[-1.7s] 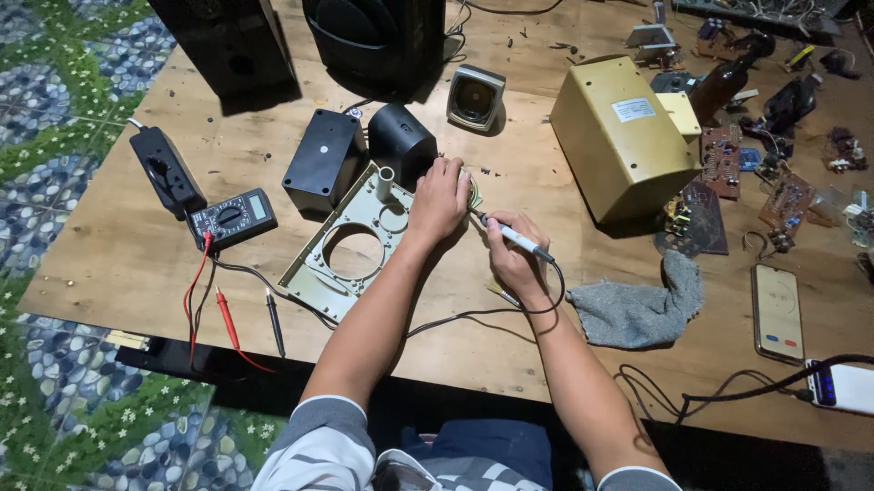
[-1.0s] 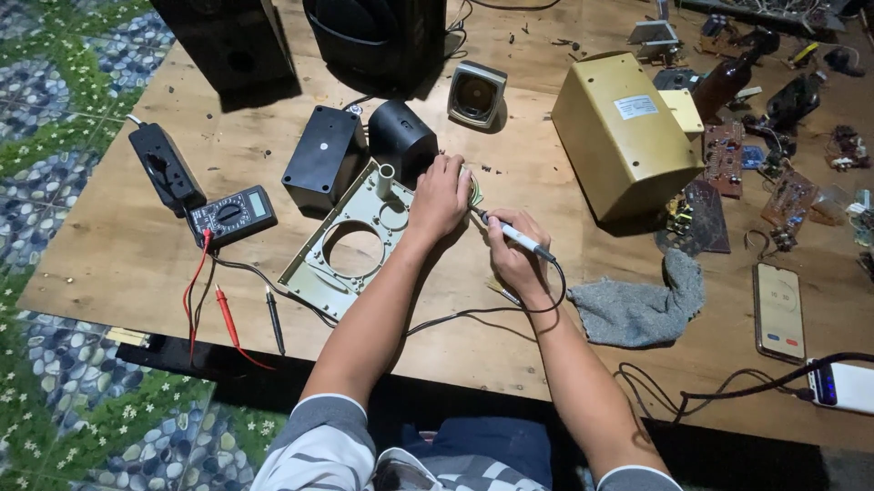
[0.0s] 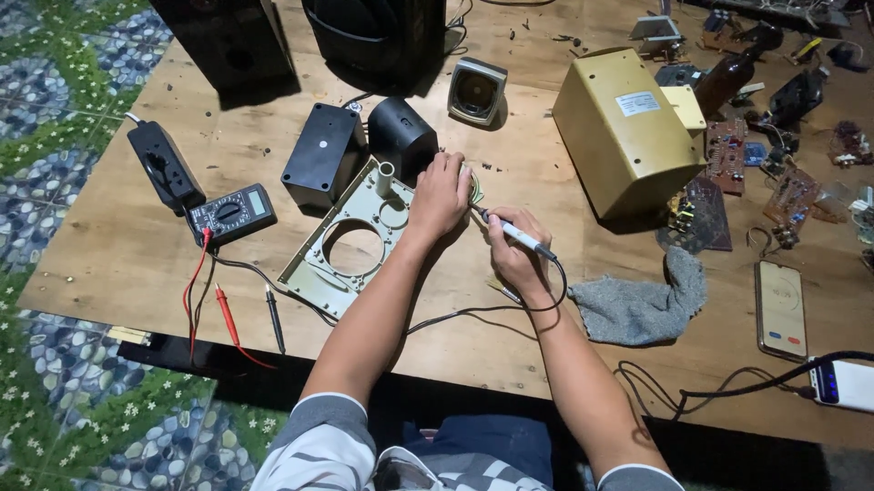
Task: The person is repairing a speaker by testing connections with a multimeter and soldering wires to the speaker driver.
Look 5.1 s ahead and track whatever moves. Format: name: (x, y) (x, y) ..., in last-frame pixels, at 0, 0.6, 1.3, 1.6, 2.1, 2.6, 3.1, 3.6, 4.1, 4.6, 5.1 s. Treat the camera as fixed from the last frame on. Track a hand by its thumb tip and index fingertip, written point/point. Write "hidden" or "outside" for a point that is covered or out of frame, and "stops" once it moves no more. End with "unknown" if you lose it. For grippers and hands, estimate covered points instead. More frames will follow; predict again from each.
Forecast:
white and gray soldering iron: (509, 228) (510, 228) (509, 228) (510, 229) (521, 231) (492, 252) (252, 282) (53, 277) (103, 255) (104, 262) (90, 308)
round brass-colored speaker driver: (471, 187) (472, 186) (471, 187) (470, 185) (451, 188) stops
left hand: (470, 170)/(464, 159) (469, 170)/(463, 158) (470, 170)/(463, 158) (469, 169)/(461, 158) (462, 160)/(443, 133) (504, 256)/(487, 253) (261, 280)/(266, 265) (52, 263)/(29, 261) (111, 254)/(95, 258) (110, 255)/(93, 267) (142, 274)/(126, 259)
right hand: (492, 214)/(489, 216) (493, 214)/(490, 216) (491, 215)/(488, 216) (492, 215)/(490, 216) (507, 215)/(507, 210) (486, 244)/(506, 236) (444, 293)/(444, 271) (444, 281)/(439, 265) (447, 272)/(441, 260) (450, 268)/(442, 260) (464, 240)/(465, 223)

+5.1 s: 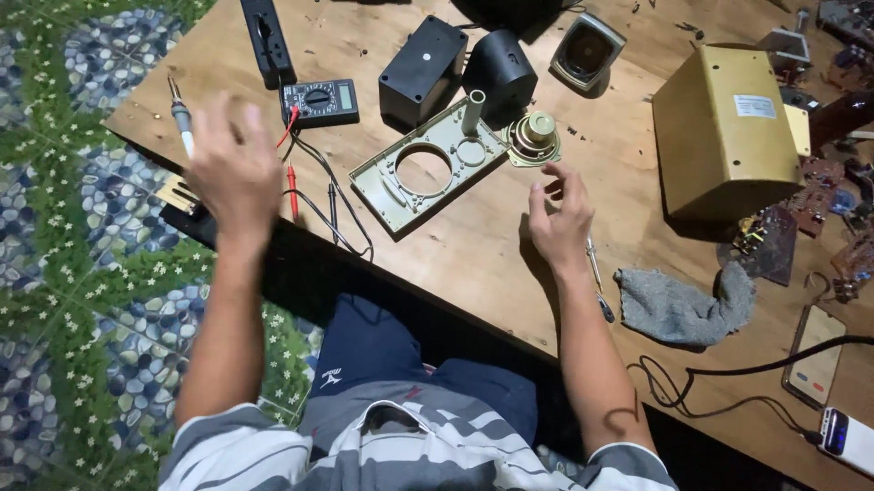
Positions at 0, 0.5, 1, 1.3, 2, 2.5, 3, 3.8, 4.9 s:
beige plastic speaker front panel: (432, 166) (433, 168) (466, 201) (487, 234) (488, 238) (490, 241) (489, 238) stops
round brass-colored speaker driver: (534, 136) (534, 136) (534, 136) (534, 136) (534, 136) (532, 137) (550, 136) (494, 241) (489, 242)
left hand: (247, 111)/(234, 94) (368, 151)/(347, 137) (432, 200)/(411, 165) (446, 223)/(424, 194) (467, 252)/(447, 223) (467, 247)/(450, 220) (466, 246)/(447, 210) (466, 269)/(451, 231) (463, 272)/(451, 234)
right hand: (537, 184)/(545, 168) (457, 176)/(495, 159) (502, 200)/(518, 167) (518, 217)/(520, 188) (541, 174)/(552, 151) (522, 140)/(545, 112) (550, 134)/(569, 114) (487, 244)/(510, 216) (480, 243)/(504, 218)

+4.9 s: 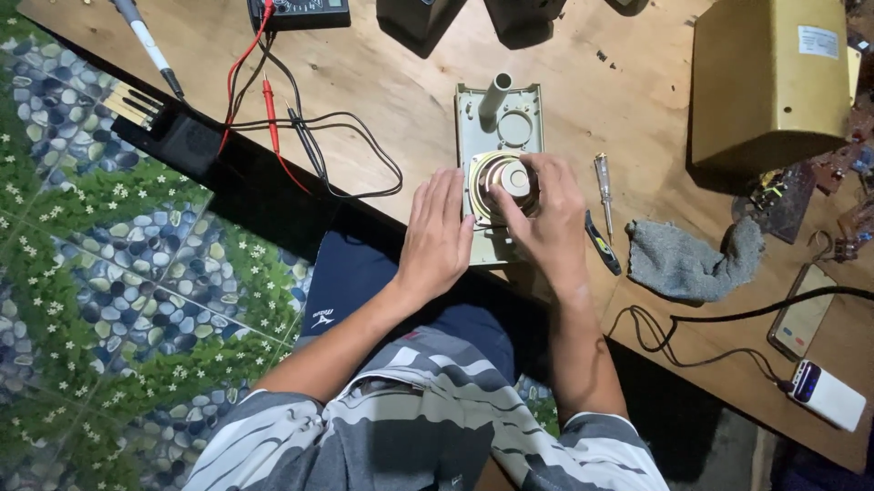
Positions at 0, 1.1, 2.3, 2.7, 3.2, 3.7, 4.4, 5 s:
left hand: (472, 217)/(461, 172) (491, 221)/(478, 166) (523, 224)/(505, 152) (518, 206)/(513, 158) (494, 166)/(503, 138) (457, 168)/(475, 133) (452, 174)/(468, 134) (455, 170)/(467, 138)
right hand: (494, 185)/(525, 157) (515, 223)/(541, 197) (529, 225)/(546, 201) (536, 229)/(544, 206) (540, 227)/(542, 205) (517, 210)/(543, 174) (500, 197)/(518, 160) (491, 198)/(518, 157)

